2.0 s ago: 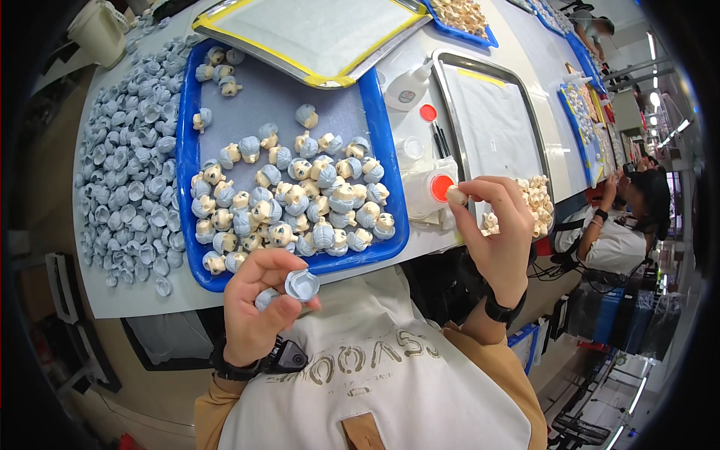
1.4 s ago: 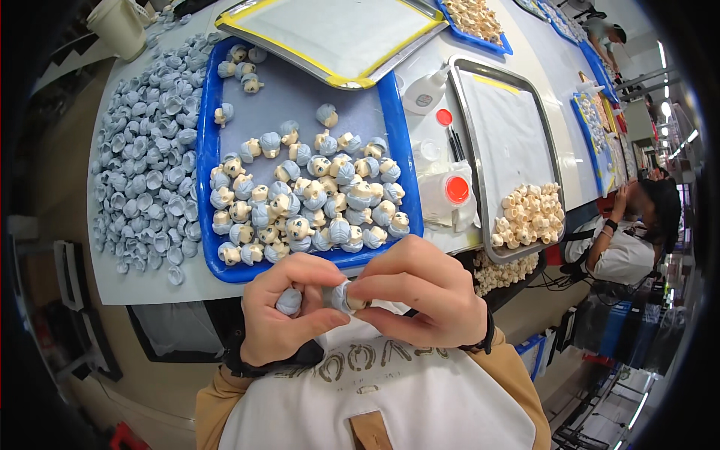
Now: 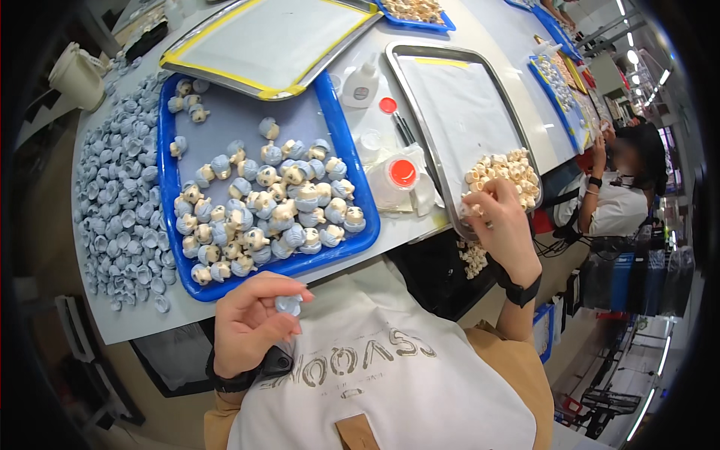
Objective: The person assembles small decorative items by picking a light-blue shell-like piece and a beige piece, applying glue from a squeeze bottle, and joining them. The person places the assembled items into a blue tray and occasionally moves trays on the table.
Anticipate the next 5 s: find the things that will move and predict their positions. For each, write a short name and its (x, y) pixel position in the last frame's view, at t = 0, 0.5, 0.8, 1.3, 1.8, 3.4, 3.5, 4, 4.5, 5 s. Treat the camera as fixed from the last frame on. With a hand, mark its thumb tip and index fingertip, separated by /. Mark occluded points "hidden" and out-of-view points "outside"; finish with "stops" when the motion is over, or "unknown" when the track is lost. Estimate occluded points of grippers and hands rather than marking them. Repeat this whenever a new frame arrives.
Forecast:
light-blue shell piece: (289, 304) (304, 302) (312, 300) (300, 286) (302, 290) (308, 292) (306, 292) (349, 225) hidden hidden
beige doll head: (472, 208) (322, 327) (363, 265) (418, 176) (415, 174) (319, 291) (317, 291) (359, 225) hidden hidden
left hand: (290, 316)/(299, 283) (316, 344)/(332, 310) (311, 315)/(322, 281) (295, 303)/(299, 269) (296, 308)/(299, 274) (296, 298)/(300, 281) (295, 296)/(300, 281) (145, 355)/(95, 315) (129, 310)/(90, 278) (122, 304)/(110, 295)
right hand: (477, 217)/(472, 205) (333, 328)/(309, 314) (354, 299)/(331, 287) (426, 183)/(423, 164) (422, 183)/(420, 164) (324, 312)/(317, 276) (321, 310)/(315, 273) (346, 241)/(354, 207) (347, 230)/(337, 190) (353, 230)/(341, 196)

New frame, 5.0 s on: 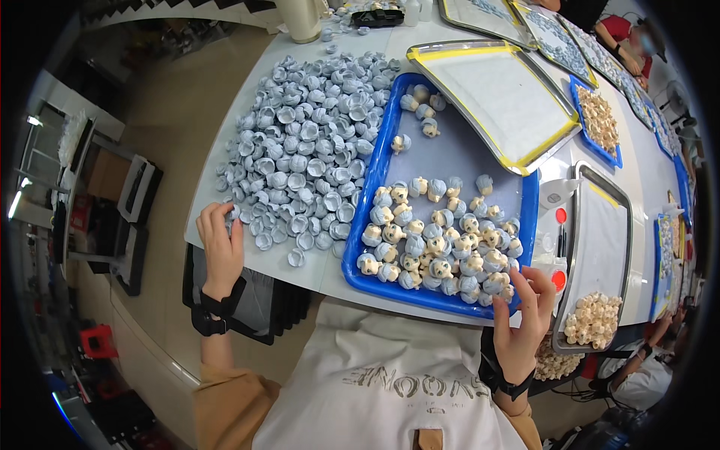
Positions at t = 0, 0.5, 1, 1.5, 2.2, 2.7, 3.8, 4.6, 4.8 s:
light-blue shell piece: hidden hidden hidden (222, 247) (435, 326) (453, 332) (452, 322) (460, 325) (458, 330)
beige doll head: hidden hidden hidden hidden (501, 337) (468, 333) (562, 285) (475, 335) (467, 335)
light-blue shell piece: hidden hidden hidden (233, 267) (405, 312) (418, 323) (408, 319) (414, 323) (415, 326)
light-blue shell piece: hidden hidden hidden hidden (424, 312) (437, 321) (430, 309) (437, 312) (435, 320)
left hand: (237, 223)/(230, 207) (230, 211)/(226, 206) (224, 211)/(218, 200) (223, 253)/(236, 238) (429, 322)/(453, 311) (442, 345)/(464, 324) (440, 335)/(447, 309) (448, 339)/(459, 310) (446, 341)/(460, 320)
right hand: (500, 300)/(515, 272) (504, 303)/(516, 278) (503, 305)/(515, 285) (579, 324)/(590, 315) (489, 348)/(506, 330) (458, 347)/(477, 316) (559, 291)/(569, 275) (468, 348)/(487, 324) (469, 347)/(481, 325)

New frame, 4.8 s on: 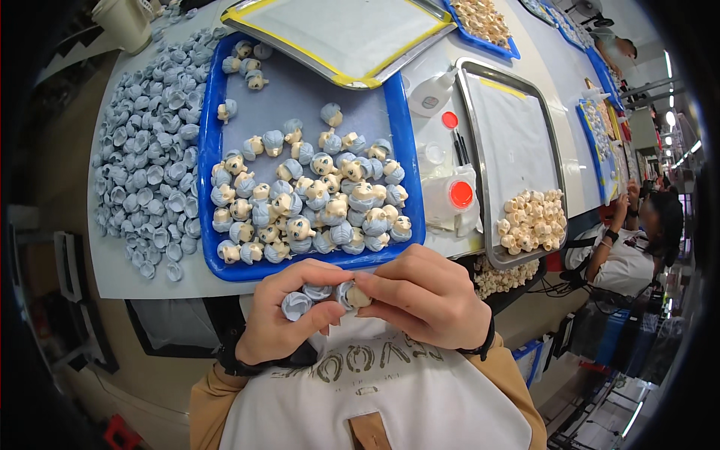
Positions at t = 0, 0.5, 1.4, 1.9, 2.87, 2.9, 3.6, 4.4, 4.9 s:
light-blue shell piece: (345, 295) (333, 289) (300, 172) hidden hidden hidden hidden hidden hidden
beige doll head: (358, 297) (345, 290) hidden hidden hidden hidden hidden hidden hidden
light-blue shell piece: (296, 305) (292, 303) (279, 292) (315, 299) (327, 307) (326, 306) (320, 292) (333, 297) (337, 307)
light-blue shell piece: (317, 290) (312, 287) (279, 313) (304, 322) hidden hidden (297, 299) (295, 296) (297, 306)
beige doll head: hidden hidden hidden (511, 234) (345, 315) (355, 313) (472, 198) (476, 219) (354, 310)
left hand: (341, 309)/(347, 280) (326, 295)/(339, 271) (258, 290)/(287, 286) (299, 292)/(340, 280) (311, 296)/(336, 293) (309, 296)/(337, 294) (316, 309)/(322, 270) (336, 320)/(323, 276) (345, 330)/(333, 293)
right hand: (369, 309)/(367, 282) (349, 306)/(348, 272) (507, 223)/(508, 203) (502, 249)/(509, 224) (365, 317)/(358, 292) (374, 316)/(369, 293) (474, 206)/(475, 184) (471, 233)/(481, 212) (369, 319)/(357, 290)

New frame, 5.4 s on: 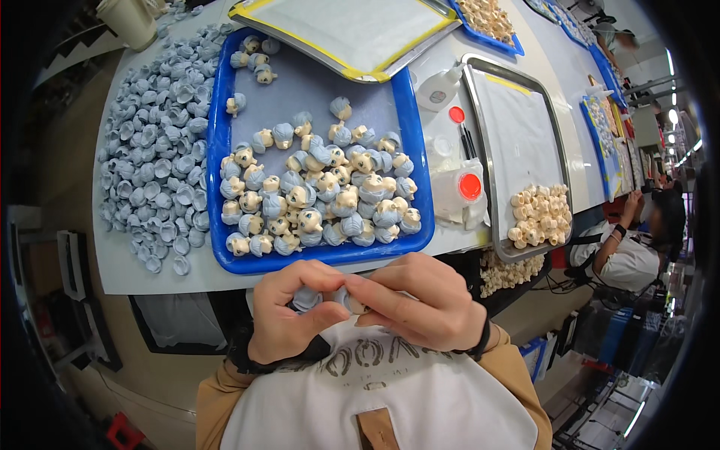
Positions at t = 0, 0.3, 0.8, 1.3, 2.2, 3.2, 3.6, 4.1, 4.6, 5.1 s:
light-blue shell piece: (336, 297) (321, 294) hidden hidden hidden hidden hidden hidden hidden hidden
light-blue shell piece: (306, 298) (289, 291) (217, 253) (297, 277) (339, 288) (348, 282) (360, 294) (353, 310) hidden hidden
beige doll head: (354, 304) (330, 295) (238, 212) hidden hidden hidden hidden hidden hidden hidden
beige doll head: hidden hidden hidden (524, 219) (483, 218) (485, 201) (376, 299) (368, 313) (322, 296) (245, 221)
light-blue shell piece: hidden hidden hidden hidden (312, 292) (309, 283) (316, 291) (312, 305) (286, 299) (209, 252)
left hand: (348, 314)/(339, 284) (306, 290)/(316, 291) (246, 234)/(224, 196) (300, 292)/(319, 263) (329, 281)/(351, 255) (351, 306)/(340, 262) (362, 320)/(349, 280) (356, 334)/(346, 295) (316, 299)/(323, 280) (245, 229)/(215, 204)
right hand: (366, 319)/(360, 280) (321, 309)/(327, 267) (522, 236)/(529, 214) (522, 229)/(526, 215) (476, 235)/(489, 213) (487, 217)/(500, 202) (390, 306)/(381, 289) (379, 337)/(372, 302) (337, 323)/(335, 267) (531, 231)/(543, 218)

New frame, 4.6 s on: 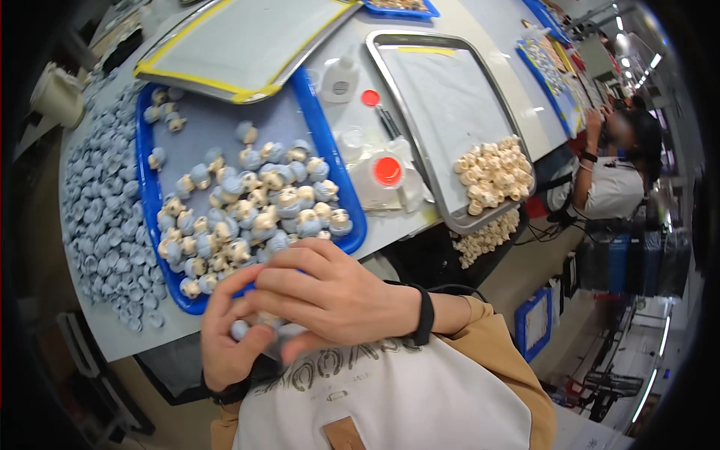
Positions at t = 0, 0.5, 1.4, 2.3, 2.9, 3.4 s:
beige doll head: (268, 321) (191, 266) hidden hidden hidden hidden
light-blue shell piece: (240, 330) (169, 302) (258, 336) (261, 318) (264, 305) (292, 312)
beige doll head: hidden (489, 191) (286, 337) (400, 173) (410, 181) (308, 317)
left hand: (264, 324)/(271, 304) (194, 273)/(162, 258) (298, 350)/(292, 327) (283, 363)/(289, 325) (261, 322)/(265, 286) (291, 333)/(280, 290)
right hand: (288, 343)/(264, 293) (486, 195)/(495, 179) (308, 341)/(280, 332) (411, 181)/(402, 162) (417, 192)/(425, 174) (329, 316)/(312, 308)

